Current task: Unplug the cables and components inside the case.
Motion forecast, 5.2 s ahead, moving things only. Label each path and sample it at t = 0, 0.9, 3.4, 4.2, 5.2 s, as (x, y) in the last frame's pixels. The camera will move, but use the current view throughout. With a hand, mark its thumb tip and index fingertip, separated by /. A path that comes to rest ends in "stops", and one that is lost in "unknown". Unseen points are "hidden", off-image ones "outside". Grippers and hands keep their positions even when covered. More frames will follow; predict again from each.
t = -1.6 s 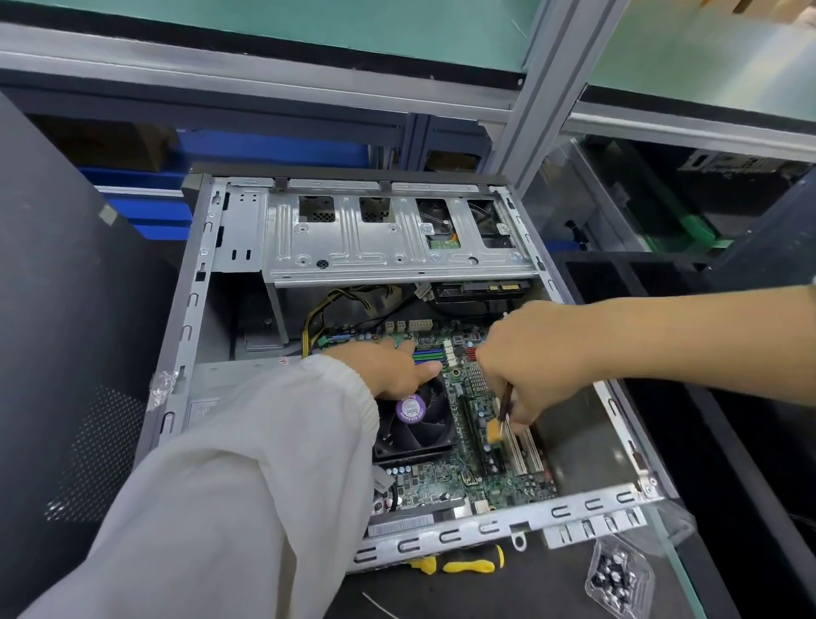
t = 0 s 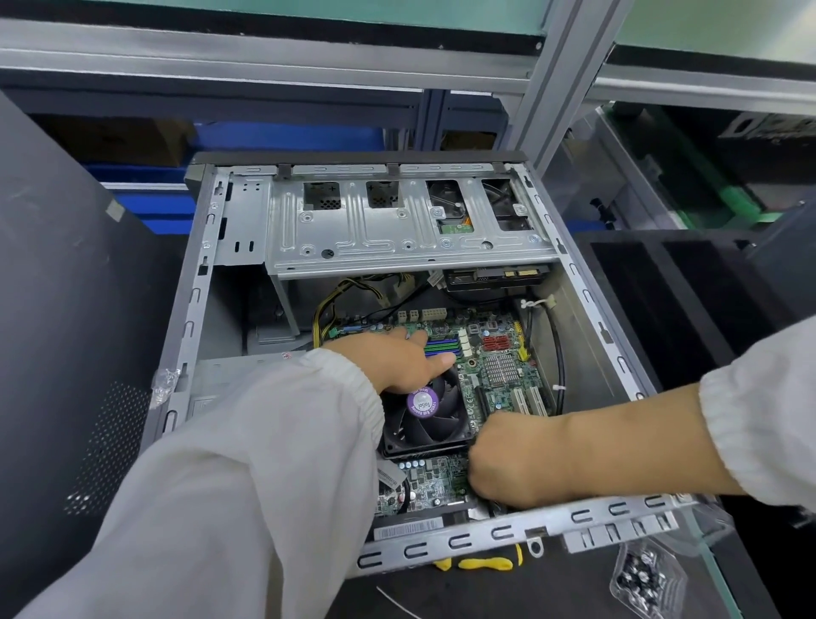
yellow and black power cable bundle: (326, 304) (326, 304) (326, 304) (349, 308) (354, 294)
left hand: (449, 353)/(420, 326) (445, 352)/(419, 327) (448, 354)/(420, 328) (345, 352)/(340, 349) (321, 292)/(314, 331)
right hand: (476, 472)/(488, 467) (492, 477)/(493, 471) (548, 454)/(555, 453) (415, 430)/(398, 340) (326, 371)/(337, 373)

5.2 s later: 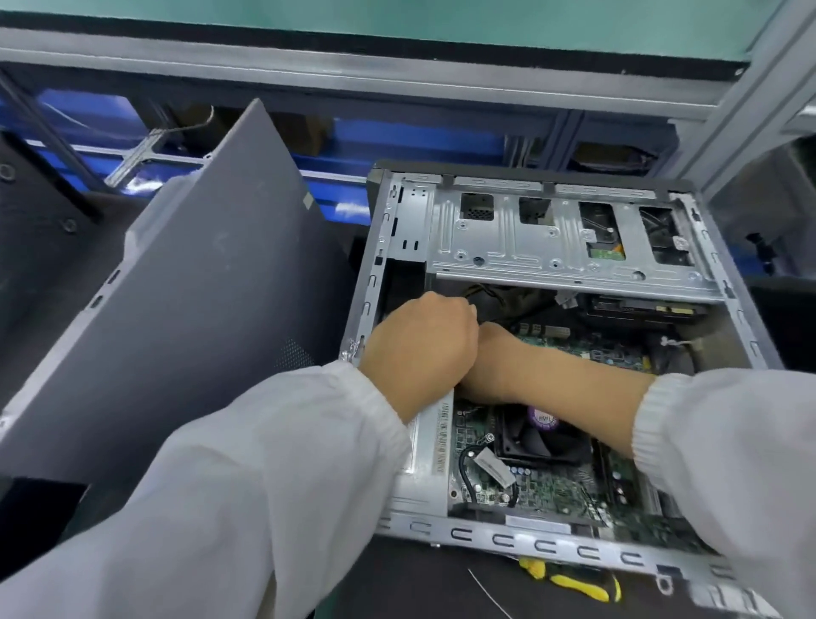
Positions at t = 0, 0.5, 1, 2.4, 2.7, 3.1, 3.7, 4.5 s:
black cable with white label: (492, 468) (492, 468) (492, 468) (492, 468) (492, 468) (492, 468) (492, 468) (473, 469)
yellow and black power cable bundle: (485, 300) (478, 299) (479, 298) (477, 297) (475, 297) (478, 298) (473, 306) (456, 335)
left hand: (472, 297)/(458, 330) (478, 298)/(457, 333) (485, 300)/(453, 334) (484, 295)/(460, 334) (480, 293)/(462, 334) (485, 295)/(458, 333) (483, 253)/(463, 306) (499, 270)/(460, 322)
right hand: (450, 366)/(457, 370) (447, 374)/(459, 373) (454, 372)/(458, 369) (465, 365)/(463, 370) (459, 366)/(461, 364) (460, 359)/(476, 362) (487, 333)/(483, 310) (517, 486)/(502, 486)

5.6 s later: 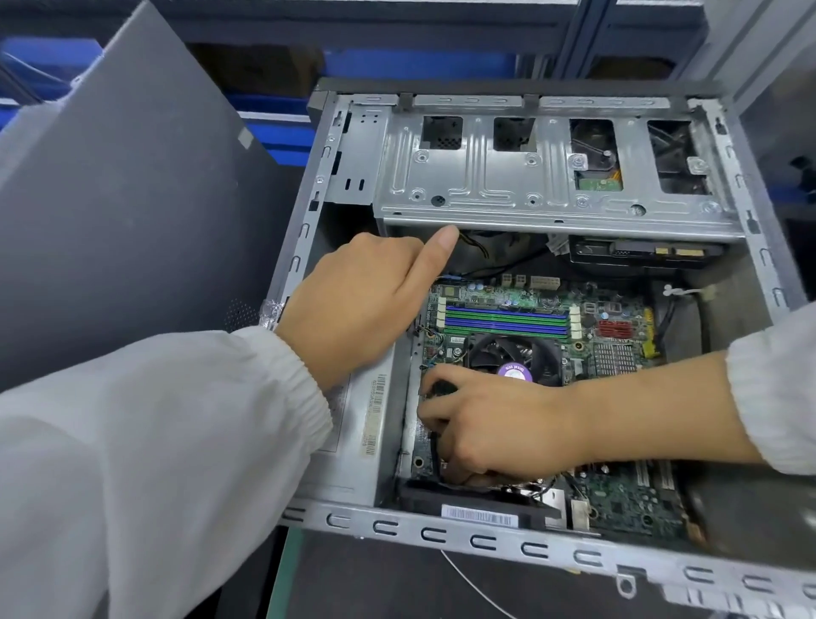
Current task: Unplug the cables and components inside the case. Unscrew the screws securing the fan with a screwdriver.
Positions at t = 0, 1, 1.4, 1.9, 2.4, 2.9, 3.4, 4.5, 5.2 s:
yellow and black screwdriver: (540, 561) (540, 561) (540, 561) (540, 561) (540, 561) (540, 561) (528, 580) (688, 510) (637, 302)
black cable with white label: (436, 449) (438, 455) (439, 457) (454, 449) (415, 401) (464, 502) hidden hidden hidden
yellow and black power cable bundle: (467, 244) (469, 244) (472, 245) (450, 240) (457, 252) (443, 258) (429, 264) stops
left hand: (452, 218)/(416, 287) (457, 228)/(399, 291) (458, 232)/(396, 288) (462, 234)/(401, 288) (456, 230)/(402, 287) (497, 325)/(470, 362) outside outside (572, 341)/(591, 320)
right hand: (465, 451)/(475, 455) (470, 453)/(487, 458) (446, 445)/(443, 457) (437, 463)/(459, 454) (428, 369)/(404, 372) (541, 412)/(457, 352) outside unknown

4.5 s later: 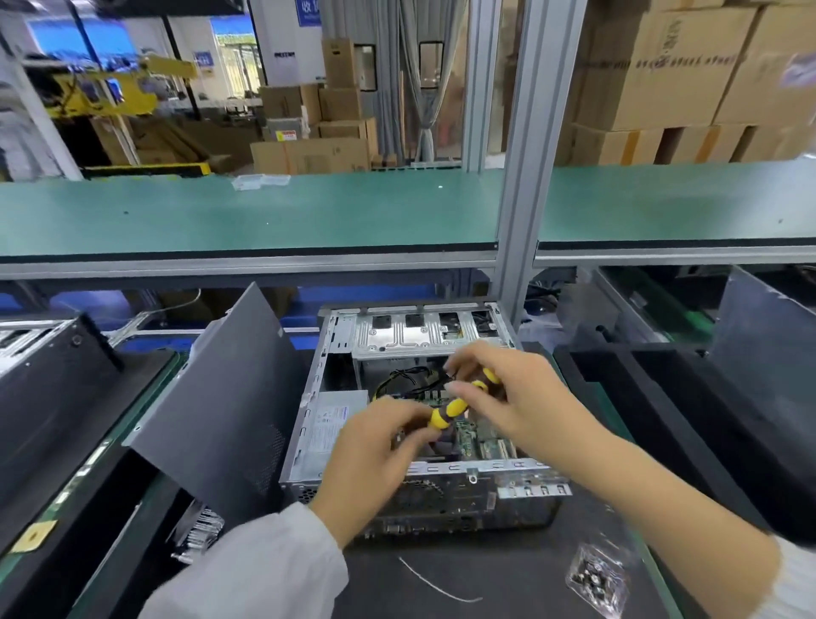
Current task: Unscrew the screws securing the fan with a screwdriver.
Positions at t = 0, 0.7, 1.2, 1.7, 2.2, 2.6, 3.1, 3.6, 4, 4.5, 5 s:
yellow and black screwdriver: (456, 406) (473, 380) (466, 385) (463, 386) (463, 388) (466, 386) (468, 386) (449, 391) (454, 399) (454, 376) (462, 401)
left hand: (436, 429)/(439, 419) (447, 399)/(454, 390) (437, 370)/(444, 381) (442, 384)/(450, 386) (447, 392)/(455, 385) (443, 396)/(459, 384) (447, 392)/(454, 378) (454, 409)/(458, 396) (463, 390)/(460, 391) (453, 396)/(458, 386) (472, 395)/(464, 392)
right hand: (447, 388)/(444, 371) (467, 352)/(467, 350) (456, 358)/(459, 356) (453, 359)/(455, 358) (453, 362)/(455, 361) (458, 359)/(461, 358) (460, 356)/(461, 356) (436, 370)/(439, 363) (464, 367)/(464, 367) (441, 377)/(482, 388) (468, 371)/(465, 371)

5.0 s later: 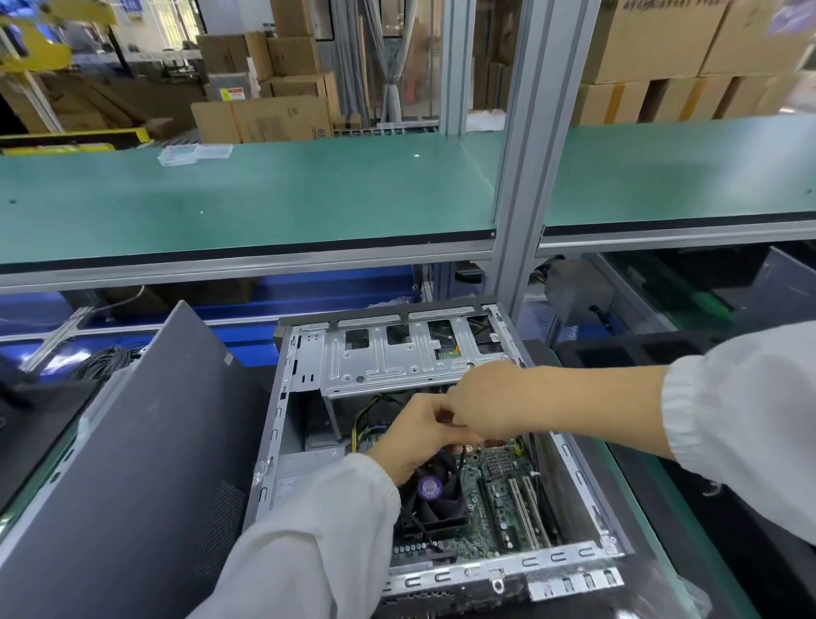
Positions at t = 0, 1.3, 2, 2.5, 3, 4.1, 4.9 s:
yellow and black screwdriver: (464, 440) hidden (472, 438) (469, 442) (471, 454) (484, 434) hidden
left hand: (481, 443)/(470, 440) (428, 525)/(417, 464) (428, 528)/(410, 476) (429, 527)/(411, 475) (428, 529)/(410, 480) (429, 530)/(412, 481) (424, 526)/(416, 470)
right hand: (475, 413)/(469, 409) (458, 419)/(472, 430) (474, 441)/(497, 434) (455, 440)/(485, 432) (467, 452)/(480, 431) (472, 433)/(501, 440) (458, 419)/(465, 421)

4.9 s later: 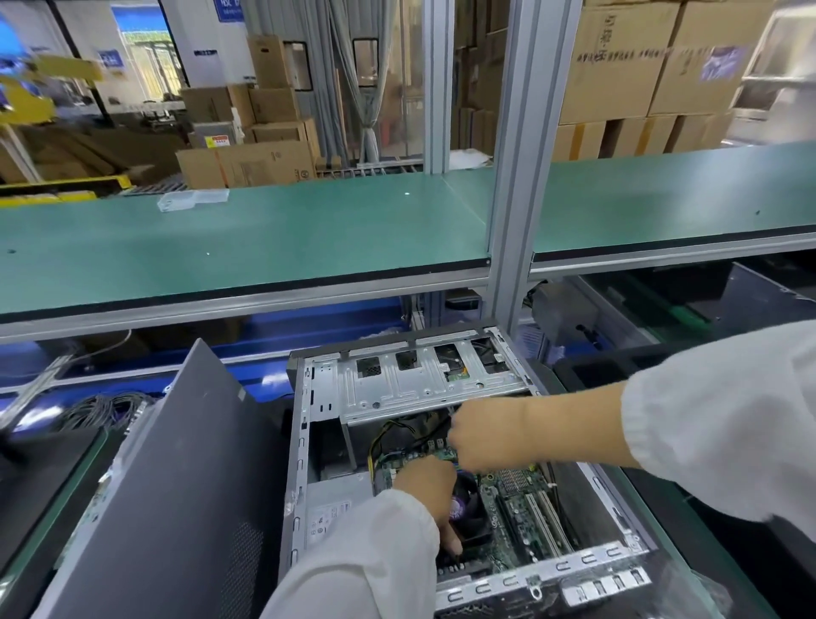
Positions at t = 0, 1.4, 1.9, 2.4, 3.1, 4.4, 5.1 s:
yellow and black screwdriver: hidden (492, 458) (487, 459) (497, 464) hidden (491, 449) (485, 476)
left hand: (452, 547)/(437, 492) (455, 549)/(436, 500) (457, 545)/(436, 497) (458, 548)/(437, 494) (473, 544)/(445, 485) stops
right hand: (478, 435)/(484, 437) (496, 445)/(514, 440) (495, 438)/(507, 438) (504, 451)/(520, 448) (463, 447)/(462, 448) (480, 439)/(508, 445) (493, 436)/(490, 444)

